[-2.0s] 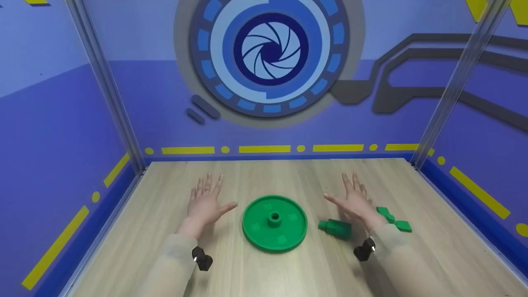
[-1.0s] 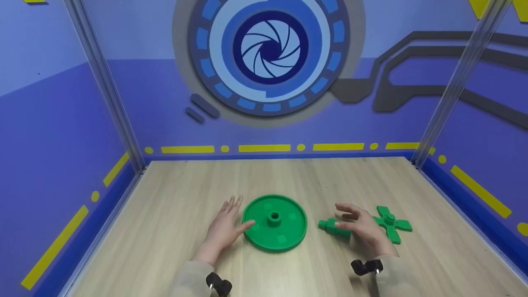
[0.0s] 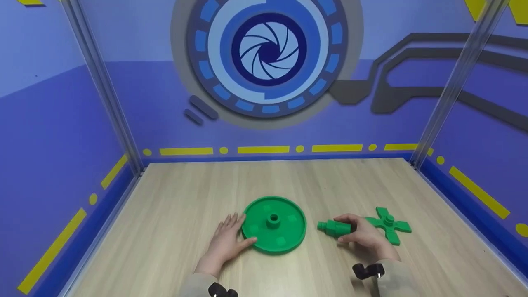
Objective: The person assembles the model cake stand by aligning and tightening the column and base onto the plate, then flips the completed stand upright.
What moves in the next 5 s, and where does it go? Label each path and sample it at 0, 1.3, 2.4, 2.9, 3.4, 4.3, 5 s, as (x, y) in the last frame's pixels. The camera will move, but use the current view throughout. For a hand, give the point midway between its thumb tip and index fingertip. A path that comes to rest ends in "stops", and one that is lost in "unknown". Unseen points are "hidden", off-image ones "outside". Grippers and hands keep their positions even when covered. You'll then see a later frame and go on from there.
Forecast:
green cylindrical column: (334, 229) (325, 216) (303, 208) (286, 203) (275, 205) stops
right hand: (337, 231) (331, 217) (308, 207) (291, 200) (279, 202) stops

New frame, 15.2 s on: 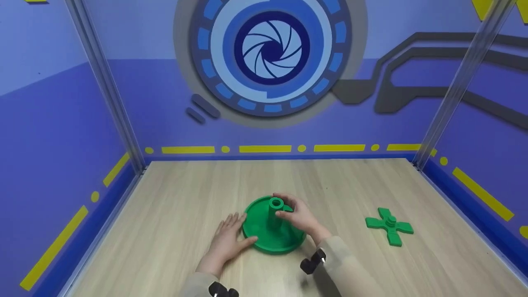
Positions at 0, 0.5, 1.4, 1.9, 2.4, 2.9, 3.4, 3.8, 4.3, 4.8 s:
right hand: (277, 205) (277, 207) (277, 208) (278, 208) (279, 208) (304, 209) (333, 209) (369, 209) (401, 214) (405, 227)

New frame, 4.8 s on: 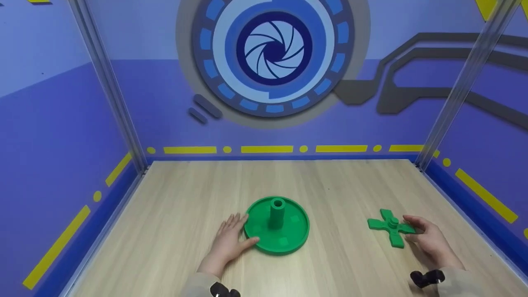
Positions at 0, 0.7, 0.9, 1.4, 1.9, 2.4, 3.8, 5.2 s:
green cross-shaped base: (393, 226) (393, 227) (391, 227) (380, 221) (366, 214) (351, 210) (306, 193) (278, 199)
right hand: (407, 228) (402, 231) (402, 231) (391, 227) (377, 220) (367, 216) (324, 191) (296, 197)

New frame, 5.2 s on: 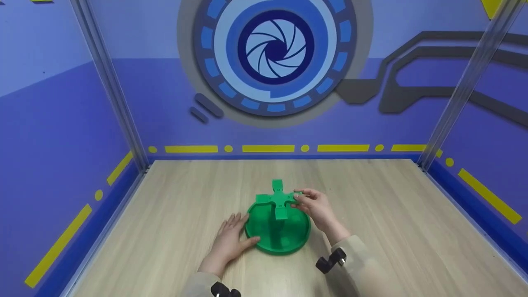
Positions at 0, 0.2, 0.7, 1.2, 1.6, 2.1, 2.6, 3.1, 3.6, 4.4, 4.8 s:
right hand: (297, 197) (297, 197) (298, 198) (299, 204) (296, 208) (294, 210) (303, 194) (298, 192) (301, 198) (300, 206) (297, 210)

